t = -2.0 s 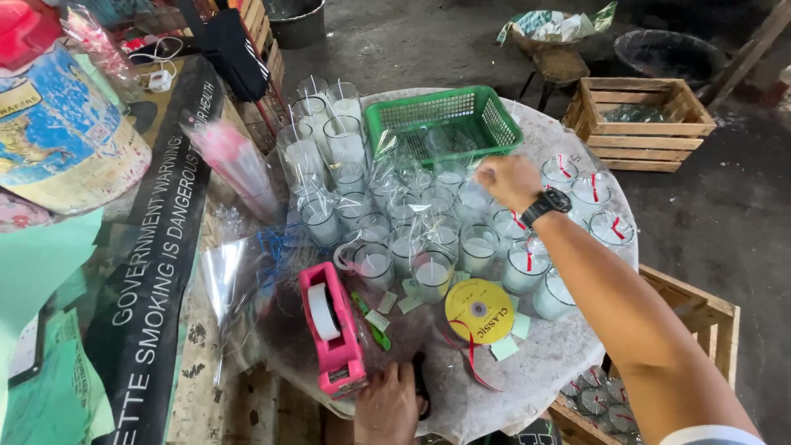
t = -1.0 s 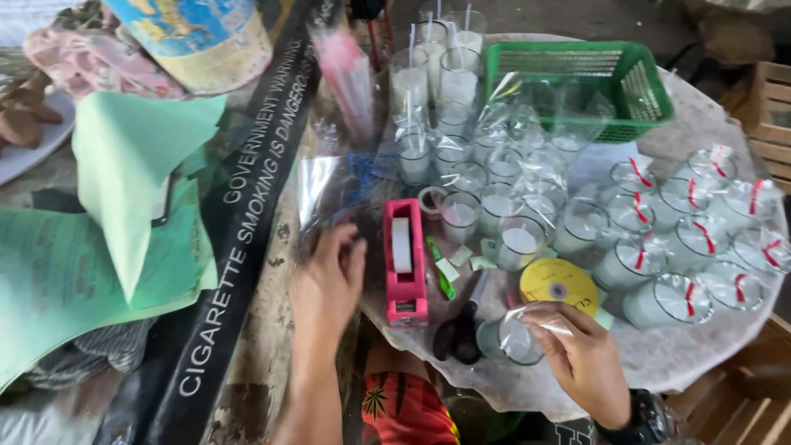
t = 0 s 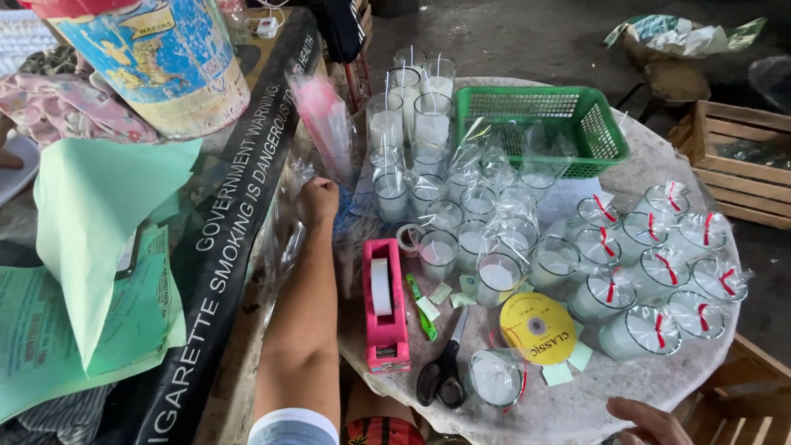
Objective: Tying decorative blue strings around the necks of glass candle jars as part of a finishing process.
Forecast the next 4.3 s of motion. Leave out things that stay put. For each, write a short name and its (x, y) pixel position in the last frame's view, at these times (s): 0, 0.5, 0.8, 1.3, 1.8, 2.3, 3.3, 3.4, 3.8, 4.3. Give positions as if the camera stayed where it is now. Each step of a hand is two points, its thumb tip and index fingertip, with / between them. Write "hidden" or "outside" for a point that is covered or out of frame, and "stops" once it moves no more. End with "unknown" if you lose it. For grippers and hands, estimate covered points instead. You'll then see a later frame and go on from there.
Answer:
thin blue string: (345, 200) (337, 179) (344, 167) (378, 150) (379, 179) (482, 312) (424, 376) (365, 368) (460, 415) (443, 397)
left hand: (330, 185)/(334, 186) (320, 164)/(321, 162) (334, 147)/(335, 141) (364, 141)/(372, 132) (339, 165)/(343, 161) (494, 336)/(486, 262) (408, 353)/(424, 359) (391, 355)/(424, 355) (499, 416)/(479, 344) (500, 394)/(498, 353)
right hand: (618, 426)/(613, 397) (610, 412)/(599, 391) (614, 419)/(599, 381) (519, 275)/(507, 251) (468, 236)/(461, 239) (488, 318)/(493, 312) (579, 391)/(573, 390) (589, 383)/(582, 357) (503, 419)/(510, 336) (506, 402)/(507, 364)

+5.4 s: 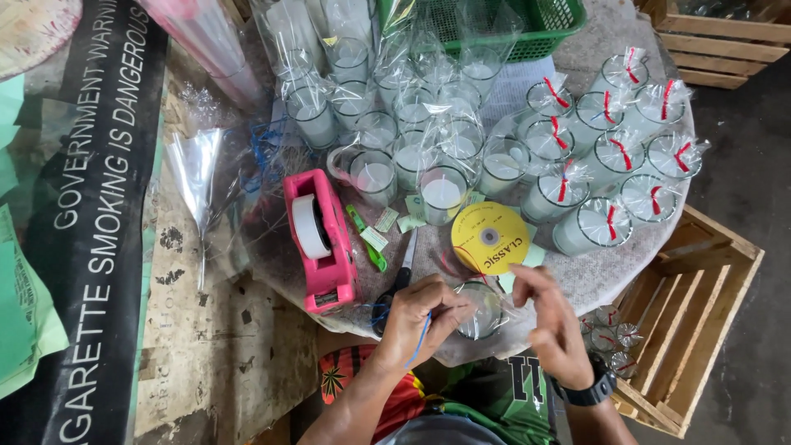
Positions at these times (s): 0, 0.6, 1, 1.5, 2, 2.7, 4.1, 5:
cellophane-wrapped glass candle jar: (477, 310) (479, 310) (479, 312) (480, 313) (483, 319) (488, 325) stops
thin blue string: (421, 337) (426, 335) (431, 336) (460, 341) (442, 347) (460, 356) (476, 317) (447, 303)
left hand: (472, 308)/(453, 309) (462, 305)/(460, 305) (473, 309)/(464, 311) (470, 306)/(469, 308) (480, 312)/(478, 311) (478, 319)/(480, 314) (486, 319)/(470, 311) (479, 322)/(470, 317)
right hand: (526, 330)/(512, 272) (507, 327)/(487, 276) (488, 321)/(480, 293) (499, 317)/(501, 277) (500, 323)/(495, 288) (495, 326)/(485, 302) (488, 327)/(482, 306) (485, 329)/(476, 302)

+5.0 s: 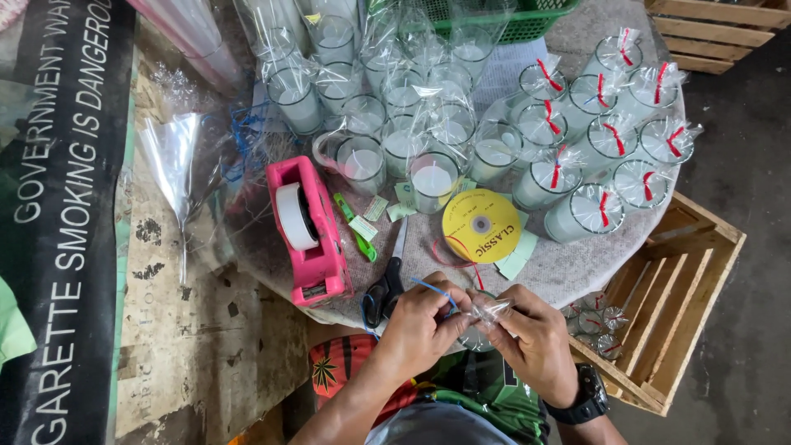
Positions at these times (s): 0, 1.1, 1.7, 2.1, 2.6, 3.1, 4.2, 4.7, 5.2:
cellophane-wrapped glass candle jar: (480, 321) (482, 331) (487, 320) (473, 311) (486, 272) (497, 297) (482, 292) (469, 287) (470, 294)
thin blue string: (440, 294) (469, 310) (470, 283) (498, 289) (502, 302) (512, 275) (453, 308) (485, 322) (473, 307)
left hand: (473, 314)/(464, 308) (452, 308)/(447, 311) (441, 234)/(428, 245) (478, 264)/(465, 266) (488, 333)/(492, 349) (469, 262)/(475, 271) (449, 327)/(469, 298) (484, 335)/(475, 351) (478, 355)/(464, 365)
right hand: (479, 321)/(471, 294) (491, 335)/(475, 317) (483, 319)/(483, 303) (478, 311)/(473, 296) (547, 260)/(526, 259) (551, 281)/(529, 291) (494, 288)/(510, 311) (487, 274)/(469, 274) (490, 275)/(473, 269)

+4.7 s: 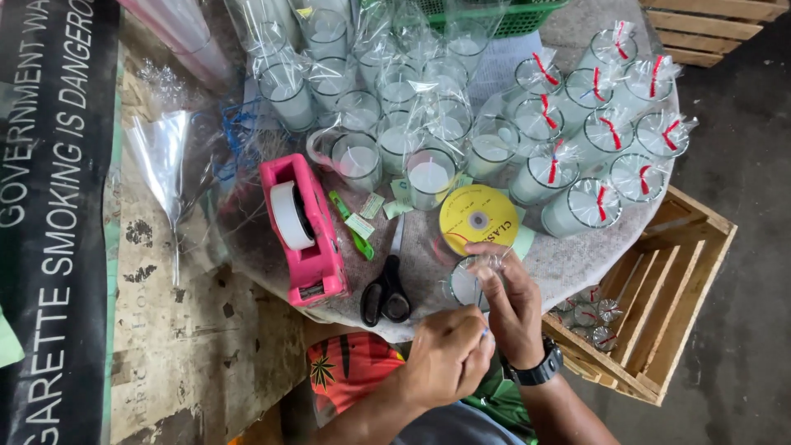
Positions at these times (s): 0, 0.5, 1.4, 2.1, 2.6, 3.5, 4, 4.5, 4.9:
cellophane-wrapped glass candle jar: (467, 284) (469, 291) (474, 289) (478, 294) stops
thin blue string: (484, 319) (472, 304) (472, 266) (445, 304) (457, 263) (482, 284) (486, 303) (483, 308) (479, 312)
left hand: (484, 333)/(475, 349) (478, 353)/(464, 363) (372, 280)/(344, 248) (465, 311)/(474, 299) (484, 271)/(470, 263) (478, 276)/(464, 285) (467, 283)/(448, 277) (471, 266)/(443, 268) (434, 267)/(424, 266)
right hand: (486, 271)/(468, 271) (489, 271)/(471, 266) (481, 287)/(478, 286) (485, 279)/(477, 278) (494, 287)/(485, 278) (490, 295)/(491, 294) (523, 350)/(515, 343) (509, 361)/(502, 366) (538, 331)/(537, 325)

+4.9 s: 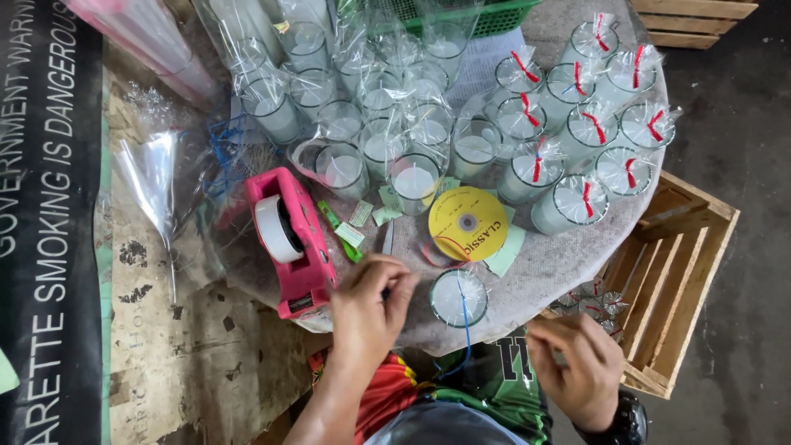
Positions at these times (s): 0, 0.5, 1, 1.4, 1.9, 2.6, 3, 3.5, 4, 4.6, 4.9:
thin blue string: (466, 316) (459, 288) (471, 302) (470, 285) (479, 290) (461, 302) (464, 302) (478, 297) (416, 300) (491, 301) (495, 305)
black-handled scissors: (387, 247) (387, 247) (387, 247) (387, 247) (387, 247) (387, 247) (387, 247) (383, 284) (382, 346) (441, 379) (454, 350)
left hand: (417, 274)/(408, 273) (453, 268)/(450, 269) (467, 326)/(476, 315) (462, 280)/(459, 276) (470, 298)/(461, 298) (426, 284)/(409, 283) (413, 263)/(392, 263) (393, 323)/(376, 287) (381, 372)/(386, 334) (427, 440)/(450, 396) (448, 407)/(452, 385)
right hand: (527, 333)/(526, 327) (467, 338)/(462, 329) (471, 287)/(465, 284) (482, 302)/(480, 299) (500, 292)/(492, 293) (525, 324)/(520, 338) (488, 334)/(491, 333) (476, 324)/(478, 300) (428, 300)/(435, 295) (532, 304)/(502, 307) (544, 318)/(515, 319)

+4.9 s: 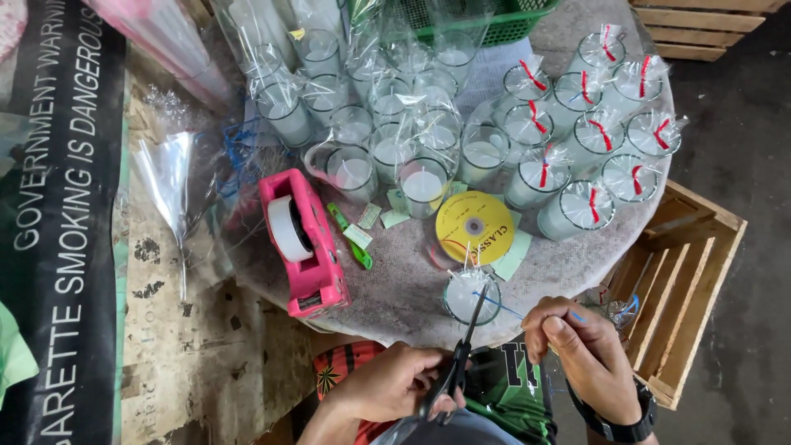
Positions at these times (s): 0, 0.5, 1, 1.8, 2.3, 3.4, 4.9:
thin blue string: (502, 307) (482, 294) (482, 294) (482, 294) (482, 294) hidden hidden
black-handled scissors: (461, 351) (410, 300) (409, 287) stops
thin red ribbon: (450, 250) (450, 250) (450, 250) (465, 248) (492, 239) (464, 289) (483, 288)
left hand: (455, 408)/(459, 386) (408, 339)/(403, 314) (485, 342)/(468, 264) (483, 271)/(495, 237) (510, 253)/(520, 210) (464, 303)/(450, 294) (480, 286)/(480, 282)
right hand: (551, 320)/(523, 321) (538, 368)/(530, 334) (504, 306)/(508, 304) (505, 282)/(508, 275) (522, 237)/(519, 239) (512, 298)/(517, 298) (505, 297)/(503, 290)

